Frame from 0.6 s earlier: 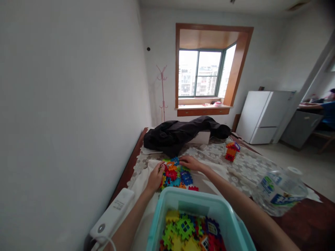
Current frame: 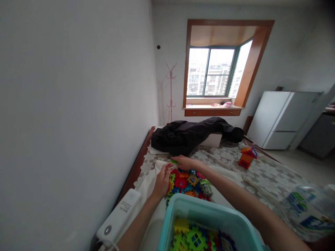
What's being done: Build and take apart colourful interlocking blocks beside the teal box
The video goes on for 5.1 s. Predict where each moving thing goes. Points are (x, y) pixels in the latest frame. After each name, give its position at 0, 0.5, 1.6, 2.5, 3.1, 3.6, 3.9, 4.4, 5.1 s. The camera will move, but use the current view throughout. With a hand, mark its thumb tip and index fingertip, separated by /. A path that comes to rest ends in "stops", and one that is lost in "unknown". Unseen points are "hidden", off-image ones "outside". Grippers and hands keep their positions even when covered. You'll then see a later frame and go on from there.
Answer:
pile of colourful interlocking blocks: (187, 183) (185, 184) (196, 179) (193, 180) (191, 179) (194, 182) (192, 182) (194, 185) (194, 185)
yellow block with white window: hidden hidden (209, 170) outside stops
red square block: hidden hidden hidden hidden hidden hidden hidden (211, 172) (217, 244)
left hand: (170, 168)/(173, 165) (174, 173)/(176, 168) (184, 181)/(186, 174) (185, 179)/(186, 175) (179, 177)/(181, 167) (177, 179)/(183, 170) (175, 179)/(182, 169) (177, 178)/(181, 167) (181, 182)/(181, 173)
right hand: (178, 165)/(171, 161) (192, 177)/(189, 167) (211, 169)/(212, 166) (201, 181)/(202, 177) (201, 190)/(201, 178) (208, 183)/(202, 176) (207, 181)/(202, 179) (213, 172)/(212, 168) (204, 183)/(203, 182)

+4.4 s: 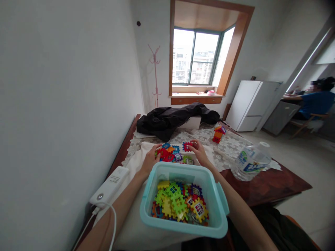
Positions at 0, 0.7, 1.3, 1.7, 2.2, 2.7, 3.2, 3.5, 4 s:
red square block: (187, 146) (186, 190) stops
red and green blocks: hidden (160, 156) (161, 155) (162, 185) stops
red square block: hidden hidden hidden hidden hidden hidden hidden (163, 155) (167, 166)
left hand: (160, 155)/(163, 145) (163, 157)/(163, 150) (161, 153)/(163, 150) (159, 149)/(164, 152) (164, 160)/(166, 158) (163, 160)/(165, 155) (165, 163)/(167, 156) (165, 158)/(165, 157) (162, 155)/(168, 158)
right hand: (189, 147)/(189, 144) (183, 157)/(182, 156) (184, 156)/(180, 157) (188, 160)/(180, 156) (185, 152)/(187, 148) (189, 158)/(184, 159) (177, 165)/(173, 160) unknown

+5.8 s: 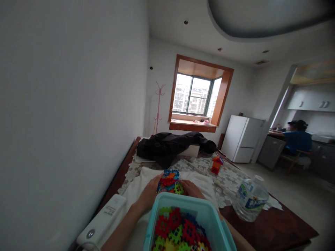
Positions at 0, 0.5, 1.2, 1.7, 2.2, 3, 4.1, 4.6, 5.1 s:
lime green square block: (178, 189) (185, 190) (197, 179) (193, 195) stops
purple block with white window: hidden hidden hidden hidden hidden hidden (192, 197) outside outside
bunch of orange, blue and yellow blocks: hidden hidden hidden hidden hidden hidden (165, 186) (164, 185) (160, 177)

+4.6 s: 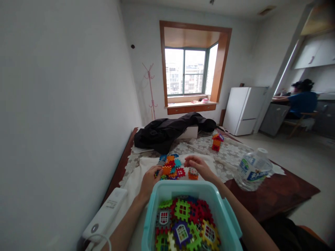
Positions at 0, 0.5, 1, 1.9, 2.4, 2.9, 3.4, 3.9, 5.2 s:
bunch of orange, blue and yellow blocks: (163, 172) (157, 165) (167, 191) (173, 210) stops
red gear block: hidden hidden hidden (183, 170) (182, 170) (184, 169) (184, 168) (198, 160) (178, 239)
left hand: (162, 170)/(164, 171) (153, 161)/(154, 162) (162, 175)/(163, 176) (163, 181)/(168, 172) (164, 179)/(167, 171) (164, 180)/(166, 170) (164, 179)/(167, 171) (165, 181)/(169, 174) (166, 168)/(164, 163)
right hand: (190, 163)/(185, 163) (186, 175)/(183, 170) (186, 174)/(185, 172) (183, 178)/(181, 171) (181, 176)/(181, 171) (182, 173)/(181, 169) (182, 170)/(183, 169) (196, 154)/(199, 163) (177, 168)/(177, 157)

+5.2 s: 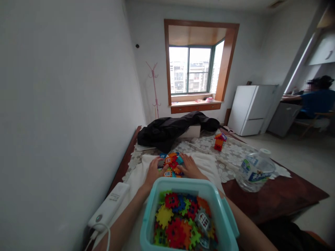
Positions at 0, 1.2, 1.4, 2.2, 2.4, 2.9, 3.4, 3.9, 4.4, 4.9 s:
left hand: (167, 164)/(165, 159) (173, 169)/(172, 158) (173, 171)/(172, 162) (171, 171)/(169, 165) (171, 169)/(168, 161) (170, 169)/(169, 161) (169, 168)/(167, 163) (172, 171)/(172, 164) (171, 169)/(170, 161) (170, 167)/(170, 163)
right hand: (178, 165)/(178, 154) (176, 157)/(174, 159) (175, 157)/(173, 154) (173, 153)/(170, 152) (176, 156)/(172, 154) (172, 158)/(166, 157) (178, 163)/(176, 157) (175, 170)/(172, 161) (177, 167)/(178, 161) (185, 165)/(185, 162)

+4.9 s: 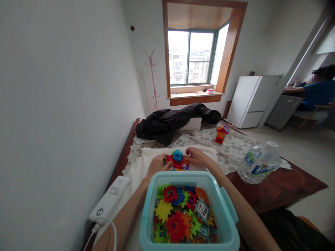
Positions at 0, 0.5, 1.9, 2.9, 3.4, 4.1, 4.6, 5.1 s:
orange and blue blocks: hidden (187, 160) (186, 159) (182, 207) stops
orange block with white window: hidden (170, 162) (170, 162) (168, 161) (167, 160) (161, 154) (171, 193) (171, 193)
bunch of green, blue and red blocks: hidden hidden hidden hidden hidden (174, 160) (175, 160) (188, 159)
left hand: (171, 162)/(170, 157) (167, 155)/(162, 150) (167, 155)/(164, 152) (172, 165)/(171, 157) (170, 163)/(169, 155) (155, 151)/(165, 150) (168, 163)/(169, 159) (169, 163)/(169, 163)
right hand: (186, 159)/(186, 155) (190, 163)/(188, 158) (196, 158)/(187, 156) (179, 163)/(176, 154) (179, 161)/(176, 152) (179, 161)/(174, 153) (179, 160)/(175, 155) (192, 156)/(186, 148)

